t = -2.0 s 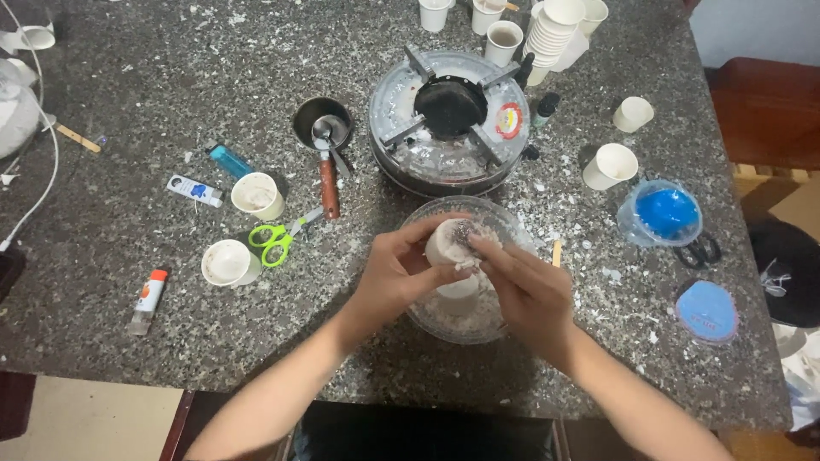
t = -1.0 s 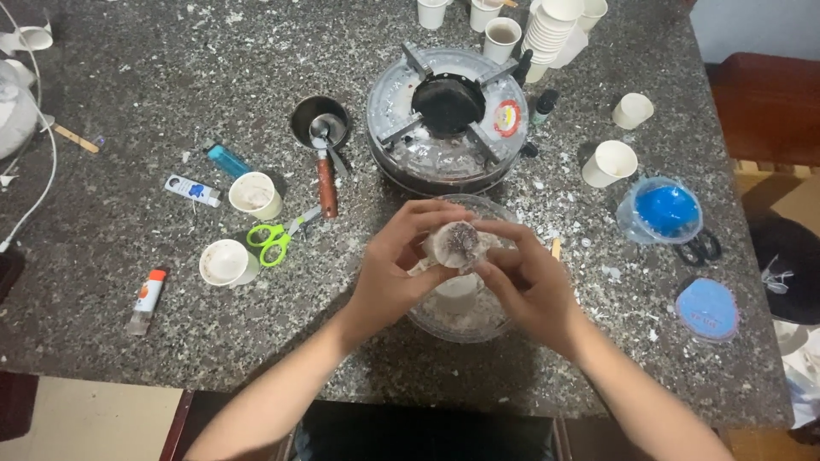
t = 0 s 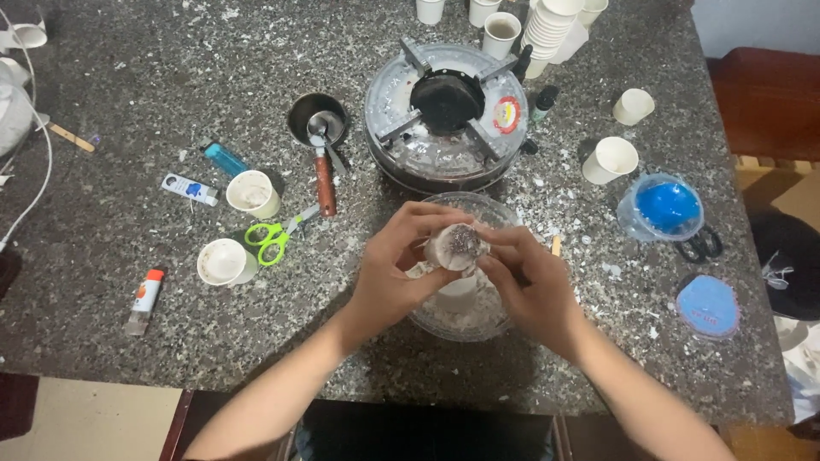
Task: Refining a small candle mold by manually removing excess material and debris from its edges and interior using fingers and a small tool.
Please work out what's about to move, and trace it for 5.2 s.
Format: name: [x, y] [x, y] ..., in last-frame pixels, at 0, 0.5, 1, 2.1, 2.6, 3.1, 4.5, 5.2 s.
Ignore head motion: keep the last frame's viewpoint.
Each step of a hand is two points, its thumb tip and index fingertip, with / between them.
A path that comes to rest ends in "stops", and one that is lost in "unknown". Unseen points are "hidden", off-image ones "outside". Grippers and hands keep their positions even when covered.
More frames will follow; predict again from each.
small white wax candle: [454, 247] [453, 248] [447, 225] [444, 243] [443, 243] [448, 254] stops
small thin metal scraping tool: hidden hidden hidden hidden hidden [462, 233] [493, 239] [521, 270]
left hand: [470, 270]/[465, 218] [475, 273]/[464, 219] [445, 249]/[451, 185] [454, 271]/[455, 199] [454, 269]/[458, 197] [459, 278]/[464, 206] [476, 285]/[470, 216] [466, 287]/[463, 209]
right hand: [480, 261]/[476, 238] [489, 253]/[483, 243] [488, 257]/[482, 221] [476, 278]/[471, 240] [479, 276]/[469, 234] [489, 266]/[471, 240] [495, 244]/[492, 241] [486, 249]/[477, 249]

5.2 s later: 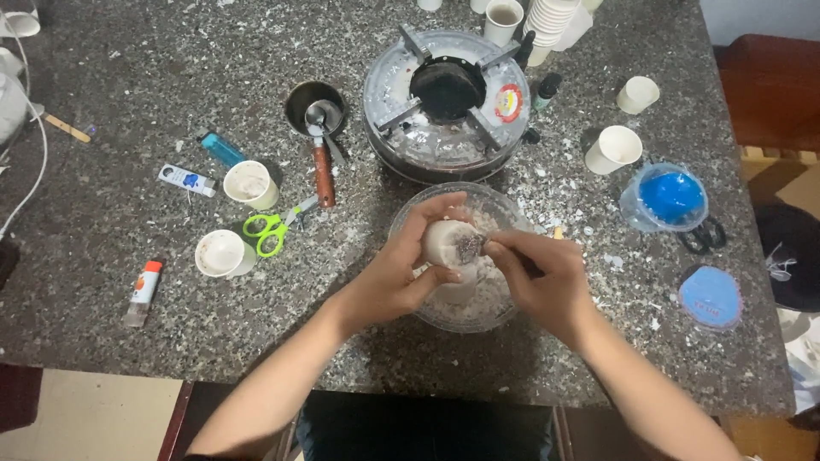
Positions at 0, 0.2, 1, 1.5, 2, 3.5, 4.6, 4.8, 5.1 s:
small thin metal scraping tool: [523, 260] [520, 260] [486, 243] [519, 259] [476, 259] [476, 263] [487, 240] [489, 240] [482, 252]
left hand: [466, 277]/[464, 198] [459, 276]/[466, 201] [462, 281]/[464, 209] [452, 262]/[455, 185] [442, 255]/[473, 230] [461, 258]/[476, 240] [460, 277]/[468, 221] stops
right hand: [487, 239]/[478, 239] [483, 245]/[473, 247] [489, 244]/[477, 255] [486, 241]/[478, 255] [473, 261]/[470, 268] [471, 264]/[476, 281] [490, 243]/[482, 260] [491, 242]/[483, 262] [482, 254]/[478, 271]

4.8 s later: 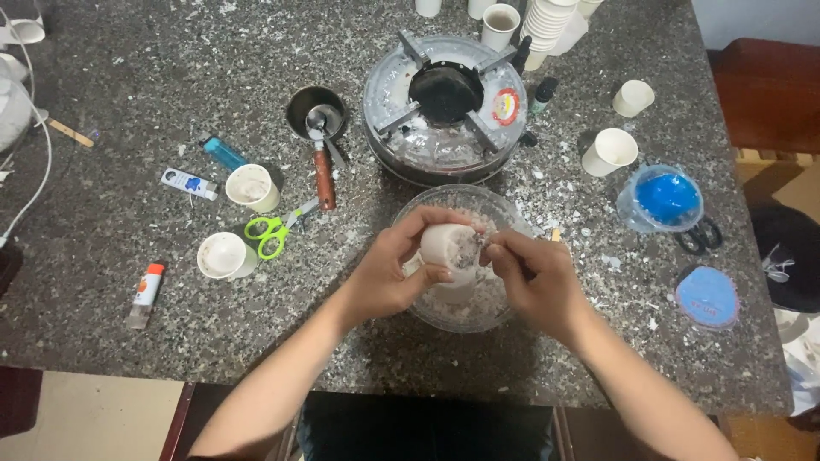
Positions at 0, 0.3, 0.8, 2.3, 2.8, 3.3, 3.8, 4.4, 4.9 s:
small thin metal scraping tool: [487, 242] [480, 253] [482, 242] [481, 239] [469, 260] [470, 259] [483, 247] [468, 232] [456, 220]
left hand: [457, 277]/[464, 225] [458, 275]/[461, 220] [467, 280]/[456, 221] [443, 258]/[470, 223] [446, 259]/[470, 236] [446, 258]/[465, 232] [459, 273]/[453, 213] [465, 261]/[446, 208] [427, 231]/[459, 190]
right hand: [488, 244]/[480, 263] [480, 255]/[476, 272] [485, 244]/[475, 262] [485, 244]/[479, 263] [475, 264]/[482, 281] [477, 260]/[477, 293] [494, 241]/[494, 261] [483, 247]/[477, 234] [474, 268]/[471, 223]

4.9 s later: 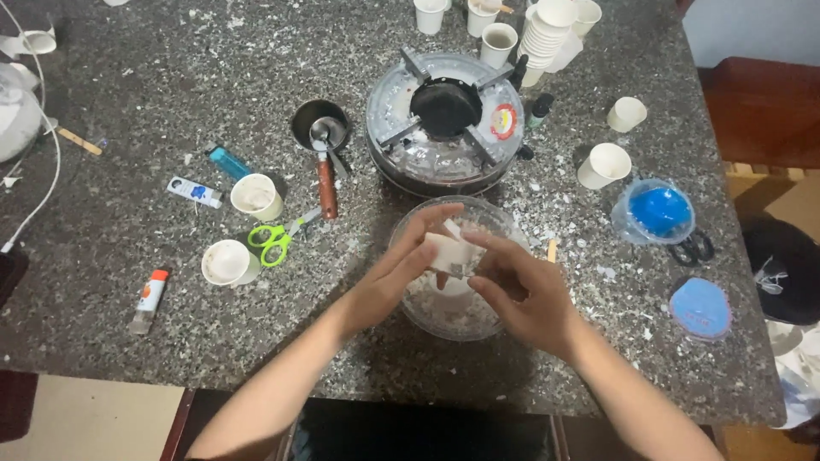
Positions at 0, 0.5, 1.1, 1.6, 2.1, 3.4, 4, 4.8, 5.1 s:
small thin metal scraping tool: [455, 232] [463, 240] [470, 247] [476, 253] hidden hidden hidden [481, 248] [483, 231]
left hand: [427, 243]/[457, 204] [431, 245]/[468, 214] [429, 245]/[465, 223] [438, 248]/[467, 222] [434, 239]/[467, 221] [447, 251]/[453, 205] [438, 241]/[460, 222] [443, 244]/[463, 223] [459, 263]/[466, 225]
right hand: [472, 279]/[469, 235] [477, 272]/[470, 249] [475, 281]/[471, 245] [485, 262]/[474, 241] [479, 272]/[470, 242] [487, 253]/[474, 232] [475, 268]/[468, 232] [479, 255]/[479, 248] [487, 243]/[479, 235]

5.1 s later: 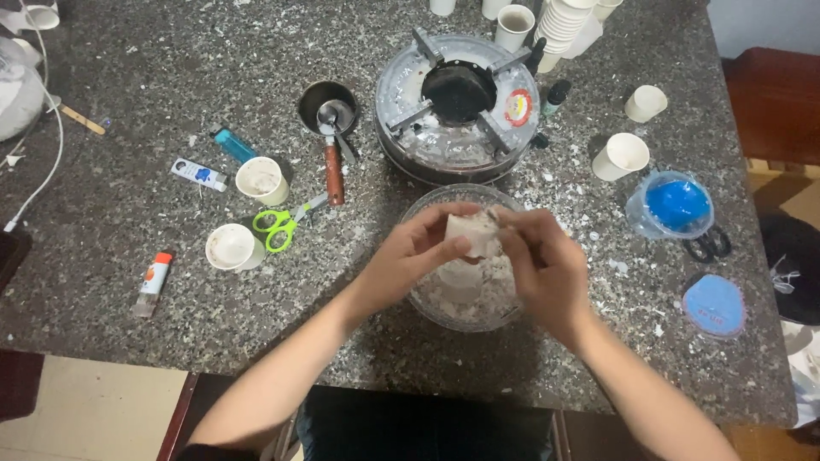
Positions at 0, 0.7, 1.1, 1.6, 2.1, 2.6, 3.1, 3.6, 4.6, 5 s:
small thin metal scraping tool: [496, 219] hidden hidden [491, 237] hidden hidden hidden [499, 218] hidden hidden
left hand: [471, 250]/[479, 212] [446, 225]/[473, 203] [444, 222]/[474, 205] [448, 222]/[480, 209] [449, 226]/[479, 212] [453, 230]/[479, 215] [455, 228]/[477, 212] [463, 238]/[476, 214] [457, 232]/[474, 208] [455, 225]/[477, 209]
right hand: [500, 231]/[492, 223] [485, 255]/[479, 216] [481, 263]/[475, 223] [496, 252]/[483, 227] [497, 244]/[481, 219] [495, 247]/[481, 226] [489, 252]/[474, 220] [508, 235]/[498, 212] [485, 265]/[475, 231] [487, 260]/[476, 229]

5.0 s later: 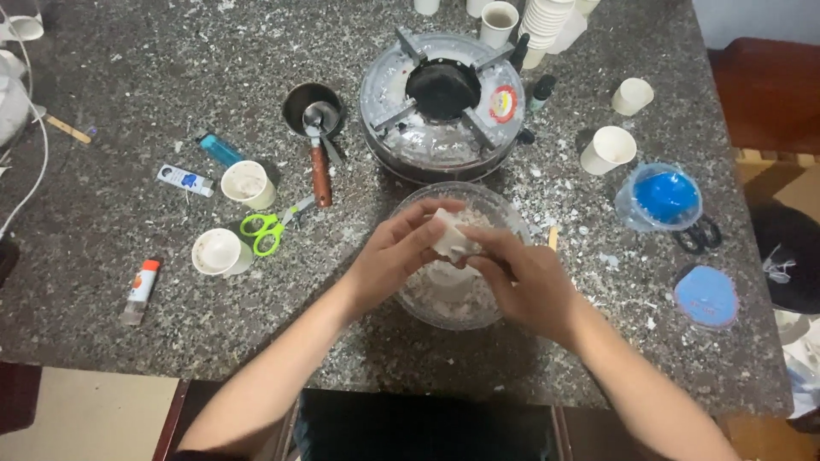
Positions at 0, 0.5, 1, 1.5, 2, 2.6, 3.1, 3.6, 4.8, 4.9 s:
left hand: [439, 223]/[462, 207] [440, 230]/[463, 207] [446, 237]/[460, 213] [440, 234]/[455, 211] [441, 240]/[458, 216] [439, 229]/[453, 208] [441, 233]/[456, 212] [450, 245]/[459, 221] [472, 282]/[449, 194] [470, 276]/[445, 191]
right hand: [473, 257]/[461, 226] [466, 265]/[458, 220] [472, 259]/[459, 220] [475, 265]/[463, 220] [484, 254]/[470, 228] [476, 264]/[468, 223] [477, 264]/[470, 225] [485, 246]/[476, 228] [491, 246]/[488, 230] [489, 246]/[483, 225]

